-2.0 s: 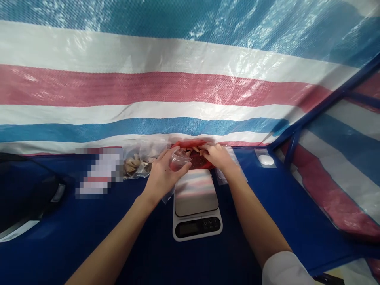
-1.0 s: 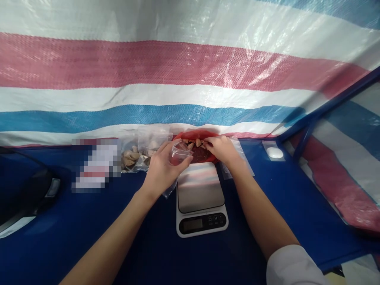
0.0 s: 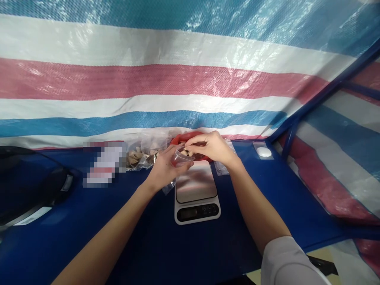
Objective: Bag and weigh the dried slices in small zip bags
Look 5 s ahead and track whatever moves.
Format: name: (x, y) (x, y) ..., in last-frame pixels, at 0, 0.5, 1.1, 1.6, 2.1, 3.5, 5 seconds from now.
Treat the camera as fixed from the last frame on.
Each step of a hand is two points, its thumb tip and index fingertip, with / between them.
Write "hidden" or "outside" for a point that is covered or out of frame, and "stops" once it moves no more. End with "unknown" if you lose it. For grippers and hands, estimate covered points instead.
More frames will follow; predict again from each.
right hand: (188, 147)/(185, 149) (184, 154)/(178, 153) (200, 145)/(199, 147) (201, 146)/(200, 146) (199, 145)/(195, 145) (198, 146)/(192, 146) (192, 143)/(189, 145)

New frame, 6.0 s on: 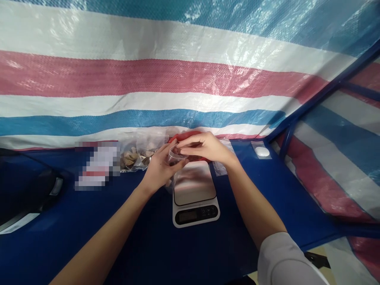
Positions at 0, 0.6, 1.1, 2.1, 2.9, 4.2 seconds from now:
small clear zip bag: (175, 163) (182, 177) (197, 177) (192, 172) (192, 172) (198, 178)
left hand: (188, 160)/(182, 140) (194, 169)/(187, 146) (188, 185)/(185, 167) (169, 190)/(166, 173) (169, 189)/(167, 173) (188, 189)/(191, 176)
right hand: (182, 152)/(176, 149) (192, 163)/(189, 162) (219, 171)/(217, 167) (224, 176)/(219, 168) (225, 176)/(219, 167) (220, 175)/(217, 166)

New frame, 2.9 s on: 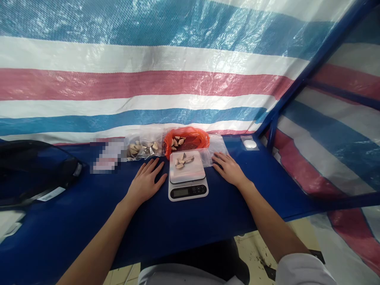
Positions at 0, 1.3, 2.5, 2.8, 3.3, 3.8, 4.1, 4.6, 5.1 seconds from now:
small clear zip bag: (186, 162) (188, 162) (189, 159) (188, 162) (187, 164) (190, 169) stops
tan dried slices: (183, 162) (185, 161) (189, 169) (187, 173) (188, 174) (192, 177) (192, 179) stops
left hand: (165, 174)/(165, 163) (180, 171)/(183, 162) (185, 147)/(181, 149) (185, 143)/(183, 147) (178, 145)/(177, 148) (180, 151)/(178, 154) (179, 151)/(179, 155) (183, 154)/(183, 158) (184, 154)/(181, 156)
right hand: (214, 164)/(210, 158) (206, 158)/(206, 153) (199, 141)/(198, 139) (196, 143)/(195, 143) (198, 146)/(198, 147) (197, 148)/(197, 151) (197, 148)/(198, 150) (195, 150)/(196, 155) (194, 152)/(194, 153)

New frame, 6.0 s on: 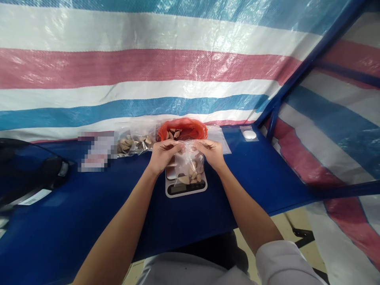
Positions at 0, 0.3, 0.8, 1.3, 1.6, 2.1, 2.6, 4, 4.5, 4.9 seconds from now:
small clear zip bag: (189, 165) (188, 165) (186, 167) (186, 169) (186, 169) (185, 170) (187, 169) (185, 169) (181, 158) (147, 140)
tan dried slices: (191, 175) (191, 176) (189, 178) (188, 179) (187, 181) (188, 181) (191, 179) (188, 180) (188, 168) (151, 151)
left hand: (184, 145)/(183, 148) (186, 146)/(184, 145) (186, 148)/(184, 148) (187, 151)/(184, 149) (186, 151)/(186, 150) (184, 150)/(184, 151) (182, 149)/(181, 153) (180, 146)/(179, 148) (167, 143)/(168, 145) (122, 137)/(123, 133)
right hand: (194, 143)/(193, 143) (192, 145)/(190, 145) (192, 147)/(190, 148) (192, 147)/(190, 147) (191, 148)/(188, 149) (189, 149)/(188, 150) (189, 149)/(188, 150) (191, 147)/(191, 150) (185, 151)/(185, 142) (150, 135)/(150, 128)

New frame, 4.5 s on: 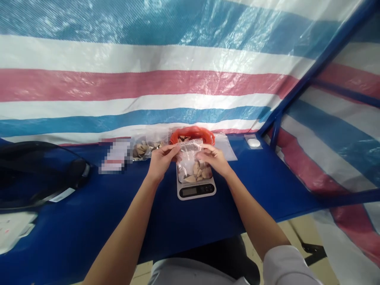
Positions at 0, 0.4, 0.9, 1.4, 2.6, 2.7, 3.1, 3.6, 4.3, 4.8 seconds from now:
small clear zip bag: (194, 162) (163, 145) (138, 135) (141, 138) (140, 141) stops
tan dried slices: (199, 172) (165, 155) hidden hidden hidden hidden hidden hidden hidden hidden
left hand: (182, 148)/(181, 150) (143, 142)/(143, 139) (137, 143)/(138, 137) (141, 145)/(145, 139) (171, 170)/(172, 161) (171, 172)/(171, 161) (172, 172)/(170, 161) (172, 169)/(171, 159) (172, 169)/(172, 159) (170, 164)/(171, 161)
right hand: (197, 156)/(196, 148) (165, 140)/(165, 135) (137, 131)/(135, 127) (148, 151)/(146, 144) (218, 165)/(215, 157) (217, 166)/(215, 157) (217, 166)/(214, 157) (218, 155)/(217, 148) (221, 154)/(218, 154) (230, 152)/(228, 152)

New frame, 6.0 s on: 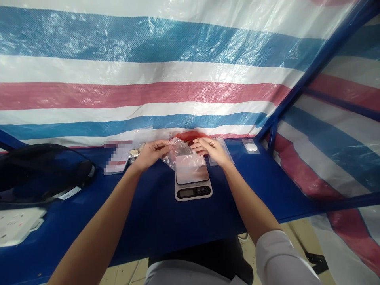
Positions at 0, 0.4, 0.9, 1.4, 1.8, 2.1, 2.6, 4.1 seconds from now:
small clear zip bag: (179, 155) (174, 162) (180, 156) (177, 157) (177, 156) (178, 156) (182, 159) (183, 158)
left hand: (175, 147)/(175, 146) (177, 148)/(178, 150) (181, 141)/(179, 150) (182, 141)/(180, 149) (185, 143)/(183, 151) (183, 146)/(180, 153) (182, 154)/(180, 148) (191, 161)/(184, 144)
right hand: (198, 139)/(192, 142) (178, 145)/(176, 143) (186, 138)/(184, 140) (183, 144)/(181, 146) (182, 148)/(185, 153) (185, 147)/(186, 149) (191, 151)/(191, 154) (183, 152)/(182, 155)

